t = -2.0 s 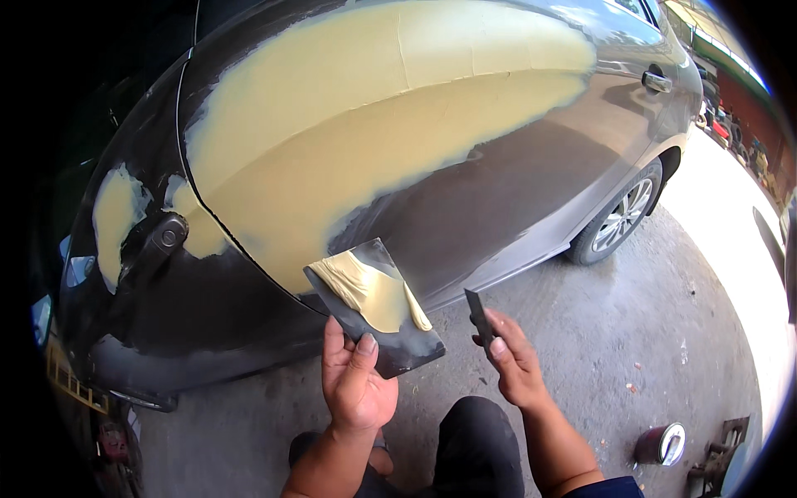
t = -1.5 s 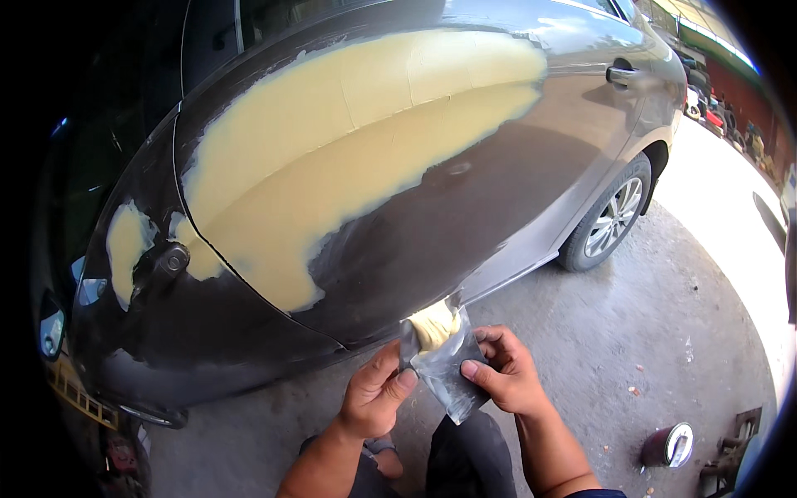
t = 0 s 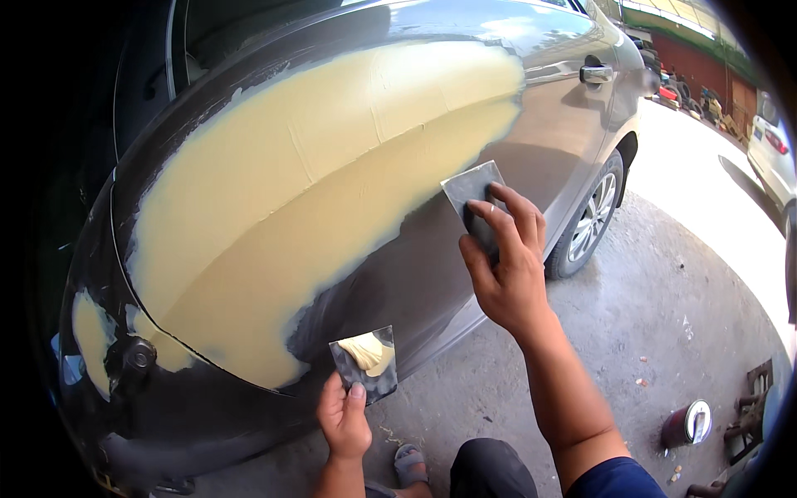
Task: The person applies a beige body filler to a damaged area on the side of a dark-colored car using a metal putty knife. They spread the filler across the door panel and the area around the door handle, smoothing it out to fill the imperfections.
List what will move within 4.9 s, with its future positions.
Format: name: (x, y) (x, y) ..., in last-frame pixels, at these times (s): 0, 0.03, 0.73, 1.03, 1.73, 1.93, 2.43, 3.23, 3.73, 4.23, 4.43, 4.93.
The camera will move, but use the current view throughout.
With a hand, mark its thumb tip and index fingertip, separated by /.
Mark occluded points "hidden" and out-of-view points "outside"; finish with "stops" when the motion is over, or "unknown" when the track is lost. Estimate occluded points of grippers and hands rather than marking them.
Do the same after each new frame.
grey metal putty spreader: (478, 204) (475, 190) (443, 150) (442, 188) (422, 180) (429, 224) (412, 169) (398, 180) (389, 179) (387, 186) (396, 197) (391, 226)
right hand: (470, 243)/(474, 200) (467, 233)/(471, 188) (447, 196)/(438, 143) (445, 231)/(436, 186) (425, 226)/(418, 175) (432, 264)/(421, 220) (419, 220)/(410, 163) (406, 233)/(391, 174) (398, 235)/(382, 180) (395, 237)/(377, 184) (403, 246)/(383, 193) (398, 270)/(381, 227)

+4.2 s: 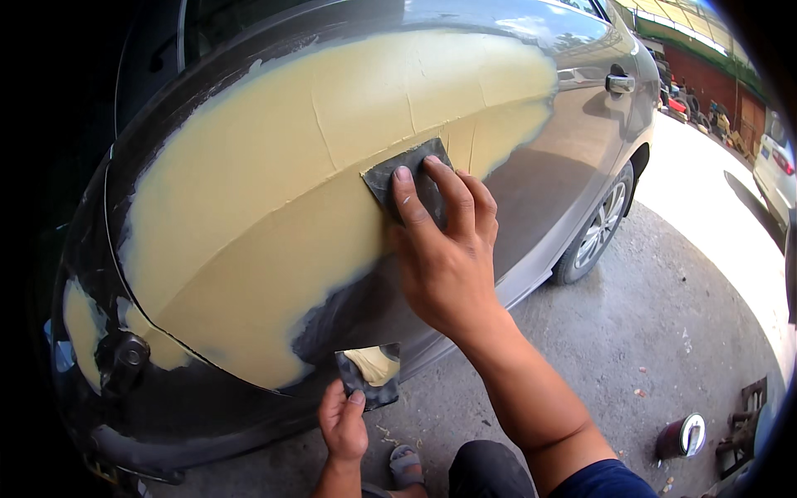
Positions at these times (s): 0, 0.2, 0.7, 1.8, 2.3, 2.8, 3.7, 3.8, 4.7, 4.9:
grey metal putty spreader: (410, 181) (420, 193) (410, 224) (441, 388) (449, 297) (437, 222) (481, 155) (504, 175) (506, 183) (485, 152)
metal plate with beige filler: (370, 377) (368, 378) (365, 379) (199, 442) (95, 366) (76, 309) (71, 228) (92, 230) (199, 390) (182, 399)
left hand: (357, 396)/(356, 371) (356, 398)/(355, 372) (354, 399)/(351, 372) (150, 470)/(172, 366) unknown
right hand: (413, 236)/(400, 178) (422, 247)/(408, 188) (413, 272)/(400, 225) (467, 354)/(438, 359) (483, 247)/(439, 264) (483, 178)/(435, 197) (519, 99)/(437, 152) (544, 111)/(458, 178) (480, 218)/(511, 174) (455, 180)/(487, 139)

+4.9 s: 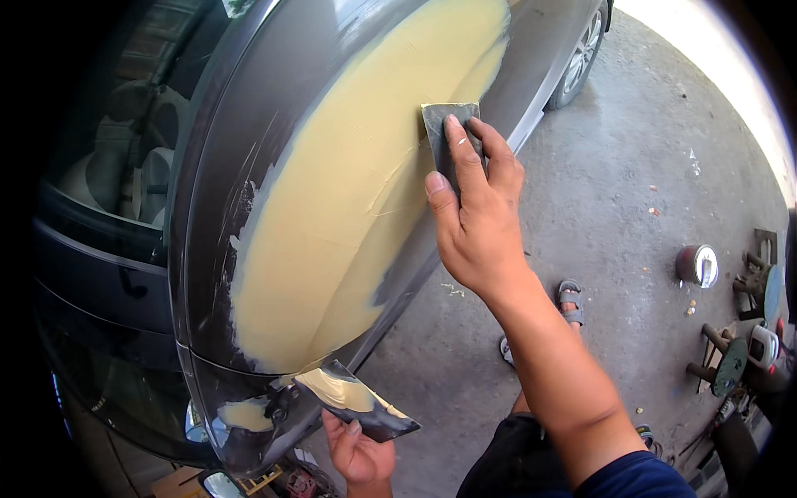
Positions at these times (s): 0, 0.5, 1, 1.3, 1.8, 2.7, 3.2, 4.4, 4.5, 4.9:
grey metal putty spreader: (453, 146) (397, 287) (452, 257) (408, 234) (418, 226) (454, 196) (422, 191) (449, 184) (461, 188) (446, 187)
metal plate with beige filler: (356, 401) (345, 400) (368, 386) (392, 391) (396, 391) (436, 348) (433, 329) (441, 329) stops
left hand: (358, 431)/(333, 389) (345, 429)/(323, 387) (371, 416)/(344, 374) (395, 419)/(369, 381) (399, 418)/(373, 382) (443, 372)/(413, 338) (443, 348)/(414, 327) (451, 347)/(423, 330) stops
right hand: (437, 186)/(450, 131) (400, 336)/(387, 288) (456, 304)/(443, 270) (423, 261)/(396, 244) (432, 248)/(403, 237) (470, 237)/(448, 203) (439, 219)/(417, 196) (460, 204)/(445, 182) (470, 205)/(459, 179) (451, 211)/(440, 178)

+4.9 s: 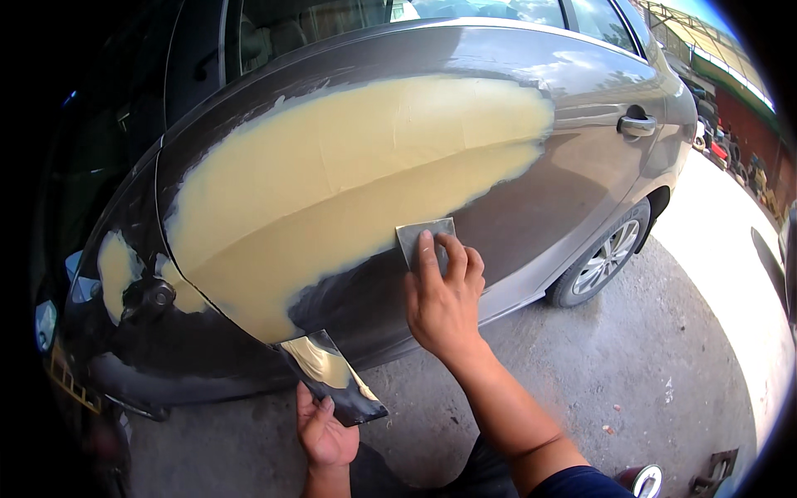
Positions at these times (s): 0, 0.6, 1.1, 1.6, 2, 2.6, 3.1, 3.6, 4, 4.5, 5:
grey metal putty spreader: (428, 248) (475, 354) (460, 375) (462, 339) (462, 344) (499, 181) (483, 175) (472, 182) (462, 189) (464, 189) (470, 209)
metal plate with beige filler: (331, 377) (339, 344) (429, 367) (431, 377) (426, 339) (390, 315) stops
left hand: (329, 403)/(315, 363) (342, 377)/(325, 336) (409, 388)/(417, 363) (407, 381)/(415, 353) (412, 361)/(410, 335) (365, 321)/(370, 305) stops
right hand: (418, 276)/(429, 234) (479, 370)/(468, 343) (468, 372)/(464, 339) (488, 364)/(465, 341) (463, 376)/(457, 352) (491, 221)/(497, 175) (478, 216)/(479, 170) unknown

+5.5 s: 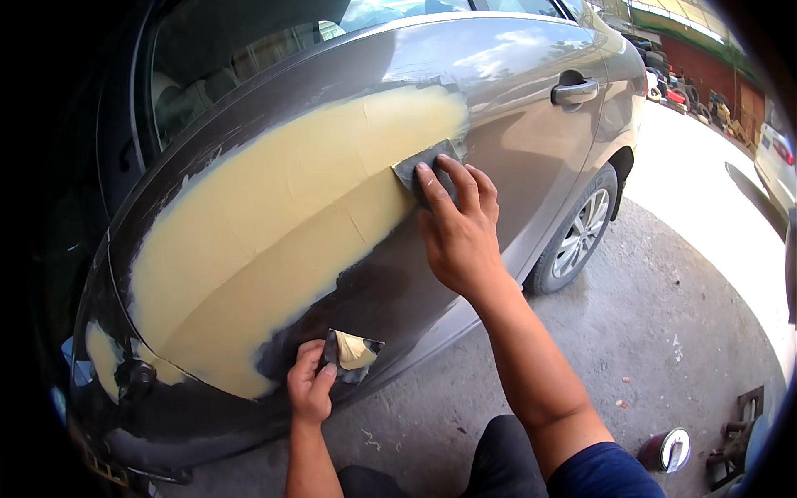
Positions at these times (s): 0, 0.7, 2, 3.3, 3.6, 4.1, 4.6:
grey metal putty spreader: (428, 174) (441, 188) (423, 184) (385, 210) (371, 214) (406, 257) (412, 186)
metal plate with beige filler: (352, 356) (350, 356) (350, 356) (322, 388) (325, 395) (325, 387) (325, 356)
left hand: (331, 367)/(333, 349) (329, 369)/(330, 349) (330, 369)/(333, 349) (314, 407)/(303, 377) (316, 413)/(308, 386) (317, 404)/(310, 378) (311, 369)/(310, 345)
right hand: (429, 217)/(422, 173) (444, 225)/(436, 185) (430, 229)/(418, 186) (397, 255)/(374, 207) (384, 255)/(361, 211) (415, 290)/(397, 252) (418, 229)/(407, 180)

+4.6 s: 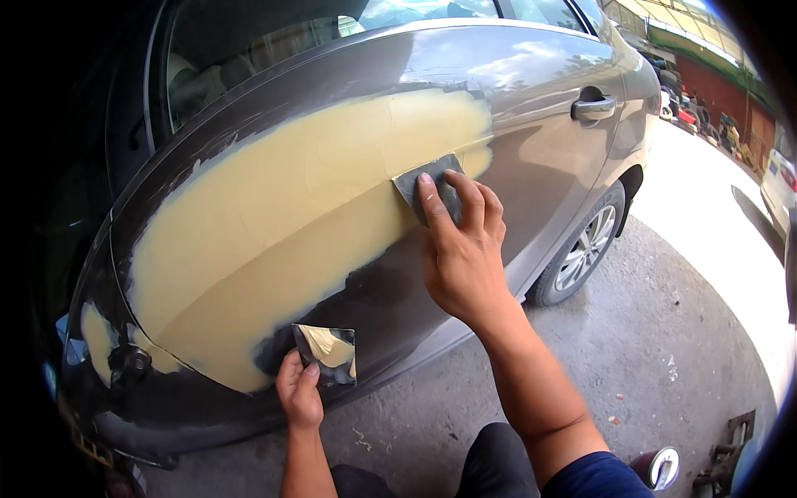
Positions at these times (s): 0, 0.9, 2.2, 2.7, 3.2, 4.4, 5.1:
grey metal putty spreader: (431, 189) (471, 169) (489, 186) (432, 327) (509, 206) (474, 240) (383, 414)
metal plate with beige filler: (326, 355) (323, 358) (326, 355) (332, 359) (345, 380) (334, 406) (343, 410)
left hand: (312, 367)/(312, 343) (309, 370)/(309, 345) (311, 367)/(313, 342) (321, 375)/(318, 350) (332, 398)/(330, 368) (325, 426)/(322, 395) (339, 430)/(331, 403)
right hand: (433, 233)/(426, 184) (469, 211)/(467, 164) (480, 225)/(486, 179) (428, 367)/(422, 316) (497, 235)/(515, 189) (471, 275)/(476, 232) (405, 443)/(381, 409)

